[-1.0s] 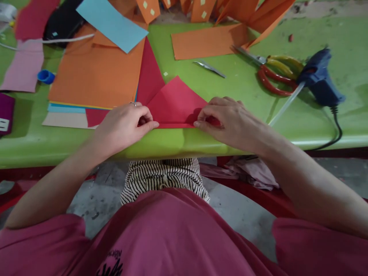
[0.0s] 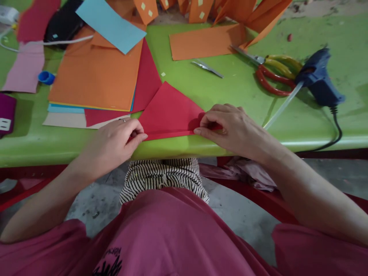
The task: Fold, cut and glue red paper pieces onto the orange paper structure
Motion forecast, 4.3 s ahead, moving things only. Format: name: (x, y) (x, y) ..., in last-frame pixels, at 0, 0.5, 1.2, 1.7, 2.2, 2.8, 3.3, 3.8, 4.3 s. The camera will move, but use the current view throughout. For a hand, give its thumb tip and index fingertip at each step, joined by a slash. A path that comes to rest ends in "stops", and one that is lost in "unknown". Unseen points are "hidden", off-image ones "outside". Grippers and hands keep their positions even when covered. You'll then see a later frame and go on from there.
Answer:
left hand: (143, 133)/(139, 137) (136, 137)/(129, 143) (131, 138)/(126, 143) (139, 141)/(175, 134) (141, 140)/(171, 134) (141, 141)/(172, 134) (146, 138)/(173, 134) (151, 156)/(162, 136) (160, 157)/(163, 136)
right hand: (195, 128)/(203, 131) (193, 128)/(203, 131) (193, 128)/(203, 130) (193, 127)/(202, 128) (210, 128)/(211, 128) (214, 125)/(219, 120) (199, 146)/(188, 132) (181, 149)/(178, 127) (180, 147)/(176, 126)

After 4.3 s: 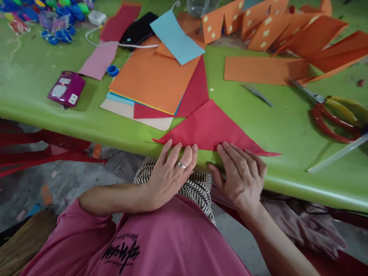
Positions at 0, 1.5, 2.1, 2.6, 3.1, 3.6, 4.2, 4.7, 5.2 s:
red folded paper triangle: (210, 129) (209, 130) (211, 130) (211, 131) (209, 132) (212, 132) stops
left hand: (187, 166)/(196, 147) (165, 172)/(153, 140) (200, 179)/(196, 141) (173, 165)/(176, 140) (166, 148)/(183, 141) (177, 151)/(187, 145) (190, 152)/(196, 151) (199, 146)/(194, 148) (180, 138)/(176, 142)
right hand: (209, 163)/(219, 142) (209, 162)/(216, 143) (218, 166)/(229, 146) (242, 168)/(262, 148) (262, 159)/(255, 153) (230, 167)/(223, 153) (220, 158)/(216, 155) (221, 151)/(221, 155) (221, 149)/(231, 154)

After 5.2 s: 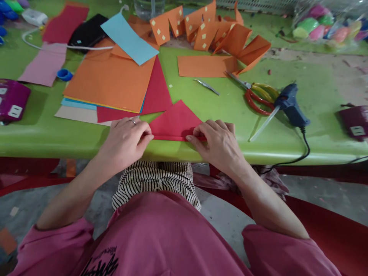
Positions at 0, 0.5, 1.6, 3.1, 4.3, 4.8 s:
red folded paper triangle: (179, 123) (176, 122) (178, 124) (178, 125) (172, 134) (185, 101)
left hand: (149, 133)/(147, 137) (130, 135)/(127, 137) (177, 162)/(176, 134) (150, 162)/(140, 132) (161, 142)/(172, 143) (155, 100)/(160, 101)
right hand: (187, 136)/(196, 138) (188, 134)/(183, 133) (200, 136)/(206, 140) (194, 157)/(210, 131) (202, 179)/(205, 153) (194, 115)/(227, 58)

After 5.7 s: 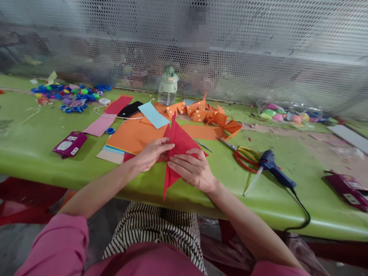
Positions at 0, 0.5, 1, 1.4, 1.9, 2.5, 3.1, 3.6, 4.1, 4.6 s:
red folded paper triangle: (181, 150) (177, 146) (179, 168) (180, 173) (179, 183) (186, 170) (189, 165) (196, 155) (212, 154) (176, 137)
left hand: (178, 145)/(171, 144) (176, 143)/(175, 145) (182, 152)/(176, 155) (181, 153)/(174, 158) (184, 159)/(170, 164) (183, 154)/(174, 163) (184, 161)/(178, 166) (182, 169)/(179, 173) (170, 173)/(170, 180) (170, 137)/(168, 136)
right hand: (176, 166)/(167, 164) (172, 151)/(180, 157) (176, 137)/(178, 137) (173, 141)/(175, 146) (194, 124)/(192, 132) (177, 139)/(181, 146) (181, 137)/(186, 142) (190, 135)/(192, 136) (209, 128)/(210, 130) (194, 139)/(183, 125)

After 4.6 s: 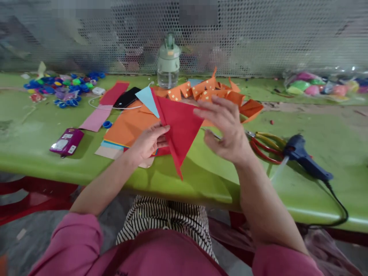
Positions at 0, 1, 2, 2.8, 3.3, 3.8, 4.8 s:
red folded paper triangle: (179, 126) (183, 129) (179, 127) (191, 141) (191, 151) (169, 127) (172, 120)
left hand: (172, 127)/(169, 126) (185, 145)/(182, 143) (178, 142)/(180, 137) (182, 145)/(176, 150) (187, 148)/(179, 152) (155, 117)/(156, 120) (159, 122)/(153, 135)
right hand: (200, 128)/(186, 113) (175, 135)/(195, 142) (178, 135)/(185, 137) (189, 126)/(193, 119) (186, 129)/(190, 137) (184, 135)/(185, 129) (201, 122)/(198, 119)

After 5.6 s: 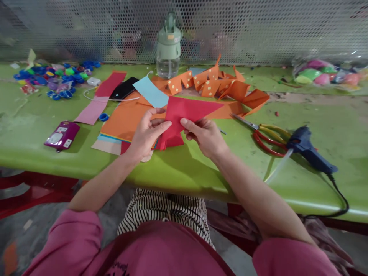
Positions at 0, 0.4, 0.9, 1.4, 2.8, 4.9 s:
red folded paper triangle: (183, 115) (190, 110) (191, 111) (191, 115) (193, 138) (160, 134)
left hand: (173, 120)/(164, 113) (176, 122)/(177, 136) (182, 130)/(181, 136) (181, 131)/(182, 137) (178, 143)/(177, 150) (145, 127)/(147, 135)
right hand: (179, 120)/(182, 126) (186, 114)/(188, 124) (178, 122)/(185, 134) (219, 98)/(212, 107) (196, 134)/(192, 136) (197, 126)/(194, 132)

